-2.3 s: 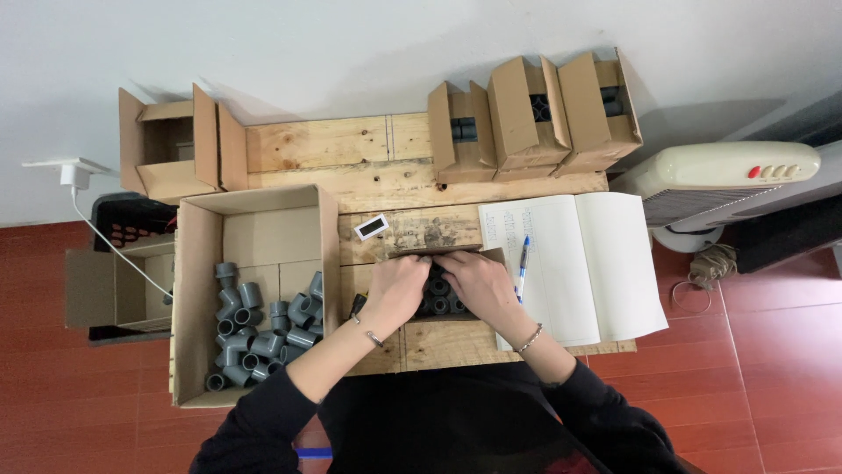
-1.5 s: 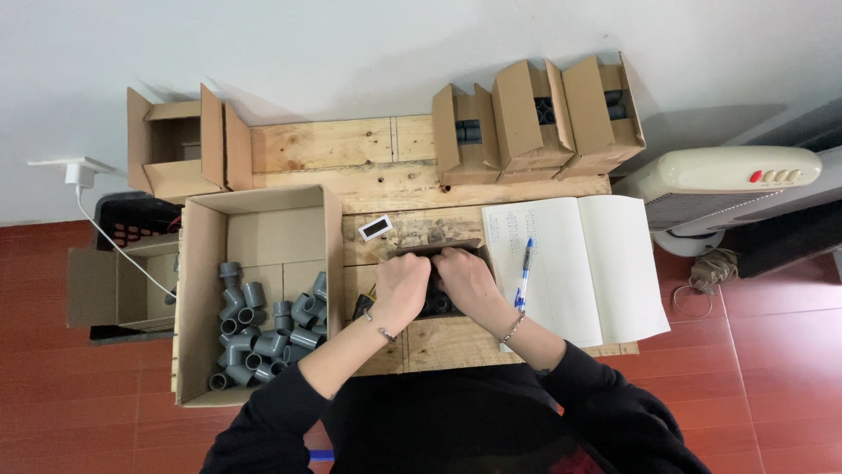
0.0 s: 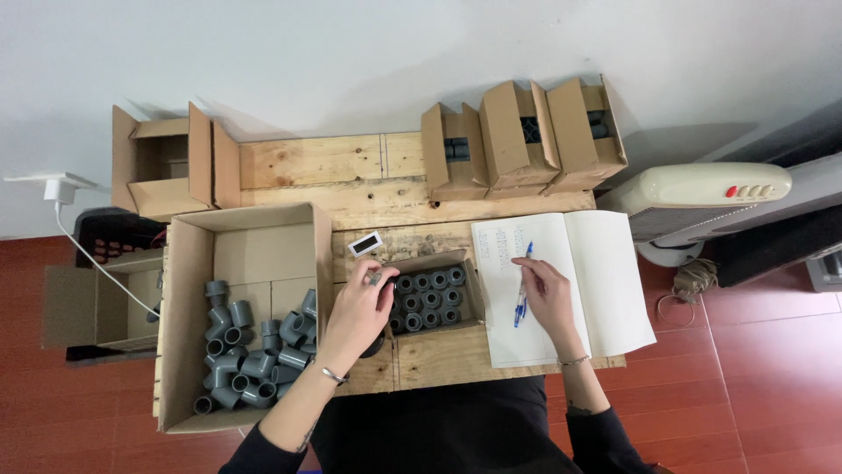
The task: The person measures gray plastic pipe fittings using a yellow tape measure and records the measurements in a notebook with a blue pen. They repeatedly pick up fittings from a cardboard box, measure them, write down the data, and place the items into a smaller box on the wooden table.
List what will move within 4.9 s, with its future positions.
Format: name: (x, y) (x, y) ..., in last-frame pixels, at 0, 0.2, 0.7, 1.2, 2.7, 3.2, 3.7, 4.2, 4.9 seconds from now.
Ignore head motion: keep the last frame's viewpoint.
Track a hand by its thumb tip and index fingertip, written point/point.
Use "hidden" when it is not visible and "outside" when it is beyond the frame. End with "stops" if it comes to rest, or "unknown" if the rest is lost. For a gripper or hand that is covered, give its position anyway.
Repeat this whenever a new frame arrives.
blue pen: (524, 284) (552, 276) (550, 272) (551, 272) (518, 270) stops
yellow and black tape measure: (374, 345) (374, 345) (374, 345) (374, 345) (374, 345) (374, 345) (368, 338) (363, 336) (401, 320)
gray plastic pipe fitting: (216, 292) (216, 292) (216, 292) (216, 292) hidden (362, 279) (438, 271) (451, 263) (464, 250)
left hand: (390, 288)/(398, 275) (389, 286)/(397, 274) (393, 286)/(399, 274) (391, 287)/(398, 275) (221, 287)/(220, 287) (373, 294)/(359, 282) (374, 345)/(363, 314) (382, 352)/(367, 313) (407, 354)/(416, 288)
right hand: (524, 271)/(512, 263) (555, 268)/(559, 256) (521, 267)/(521, 266) (525, 270)/(522, 272) (517, 269)/(495, 260) (409, 301)/(402, 272) (424, 283)/(438, 260) (440, 275)/(449, 249) (455, 261)/(465, 227)

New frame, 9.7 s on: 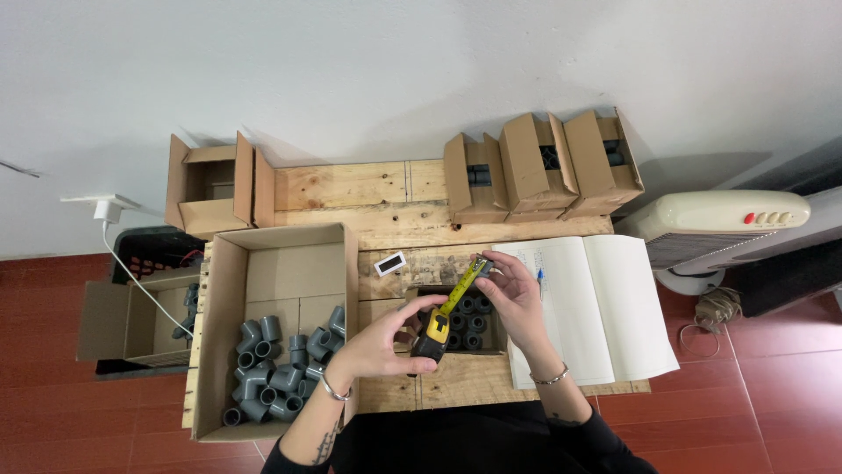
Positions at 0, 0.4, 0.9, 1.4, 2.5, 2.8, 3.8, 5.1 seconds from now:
right hand: (477, 280)/(485, 250) (489, 272)/(481, 249) (495, 271)/(483, 249) (496, 272)/(483, 249) (479, 276)/(488, 254) (475, 277)/(490, 253) (475, 278)/(491, 255) (478, 284)/(492, 250)

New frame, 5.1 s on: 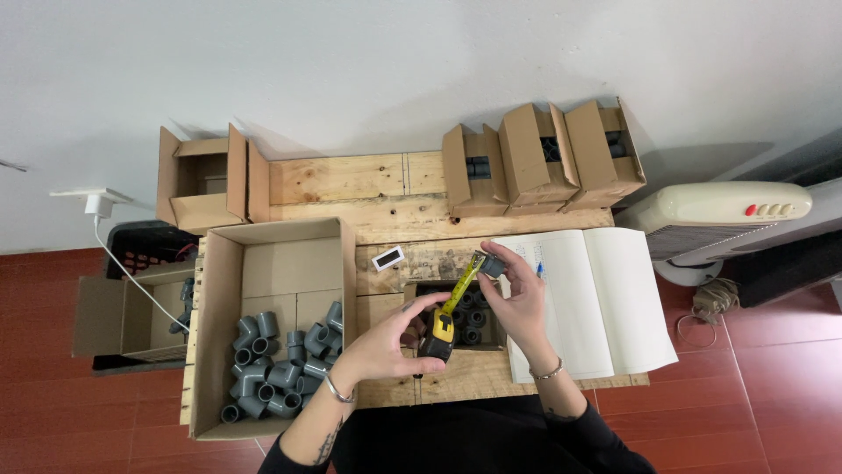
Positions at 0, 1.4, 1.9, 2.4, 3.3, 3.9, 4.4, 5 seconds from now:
yellow and black tape measure: (438, 338) (438, 338) (438, 338) (394, 301) (389, 341) stops
gray plastic pipe fitting: (492, 266) (491, 269) (490, 269) (474, 283) (496, 303) (496, 308) (488, 318) (487, 319)
left hand: (445, 372)/(447, 298) (446, 371)/(446, 297) (445, 373)/(447, 299) (412, 324)/(402, 264) (397, 341)/(390, 323) (469, 322)/(463, 322) (465, 320)/(463, 322) (460, 318)/(464, 322)
right hand: (478, 278)/(492, 244) (478, 279)/(490, 246) (478, 279)/(490, 247) (469, 297)/(471, 270) (502, 316)/(492, 290) (499, 319)/(492, 296) (489, 324)/(484, 311) (487, 325)/(485, 313)

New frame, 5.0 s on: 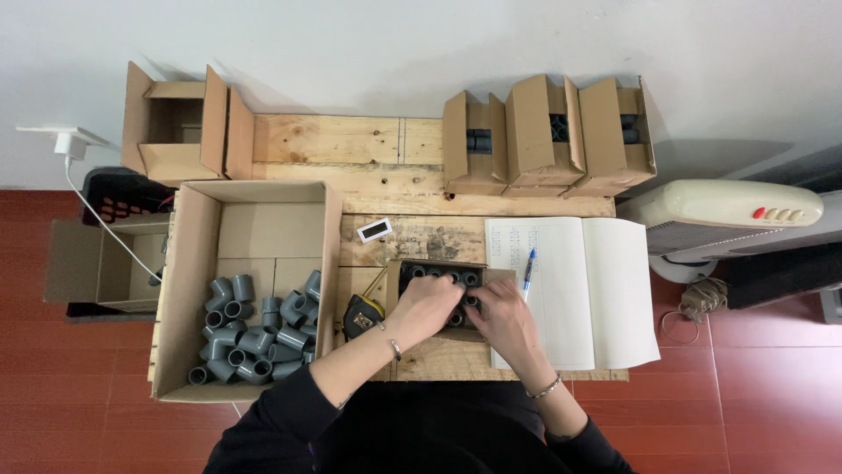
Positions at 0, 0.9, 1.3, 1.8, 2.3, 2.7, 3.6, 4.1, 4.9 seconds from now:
blue pen: (528, 276) (522, 289) (533, 274) (555, 281) (556, 280) (541, 295) (530, 296) stops
gray plastic pipe fitting: (271, 312) (271, 312) (271, 312) (271, 312) (271, 312) (271, 312) (271, 312) (261, 300) (445, 283)
left hand: (443, 298)/(447, 303) (441, 300)/(442, 307) (443, 301)/(442, 305) (444, 302)/(441, 305) (444, 303)/(440, 304) (443, 303)/(440, 305) (266, 304)/(267, 293) (267, 312)/(266, 307) (404, 289)/(401, 282)
right hand: (470, 307)/(470, 296) (522, 273)/(534, 252) (543, 273)/(529, 262) (530, 275)/(529, 272) (533, 275)/(531, 273) (547, 286)/(534, 273) (542, 286)/(518, 272) (547, 280)/(524, 270) (436, 293)/(441, 268)

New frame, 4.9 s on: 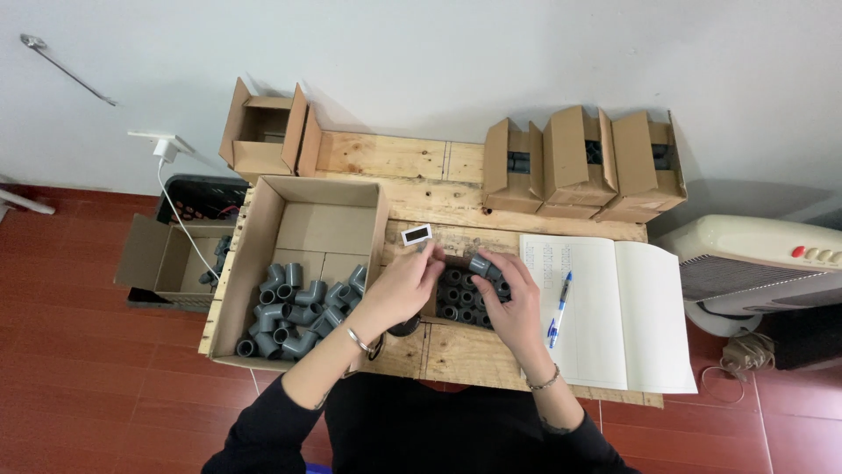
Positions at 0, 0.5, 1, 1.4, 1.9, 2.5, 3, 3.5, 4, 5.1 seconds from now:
yellow and black tape measure: (404, 324) (397, 315) (432, 288) (437, 298) (438, 300) (437, 303) (436, 302) (444, 301) stops
gray plastic pipe fitting: (483, 267) (501, 257) (504, 258) (509, 254) (507, 256) (507, 258) (507, 258) (509, 250) stops
left hand: (444, 271)/(441, 268) (403, 325)/(410, 303) (436, 318)/(453, 274) (435, 323)/(464, 266) (433, 323)/(461, 269) (432, 326)/(460, 270) (431, 328)/(461, 271) (442, 327)/(469, 263) (446, 330)/(471, 260) (445, 334)/(471, 265)
right hand: (474, 276)/(480, 252) (494, 268)/(504, 247) (495, 269)/(512, 241) (498, 268)/(517, 242) (496, 267)/(512, 245) (496, 267)/(511, 245) (496, 268)/(511, 245) (497, 263)/(510, 234) (506, 257)/(510, 230) (510, 259)/(514, 232)

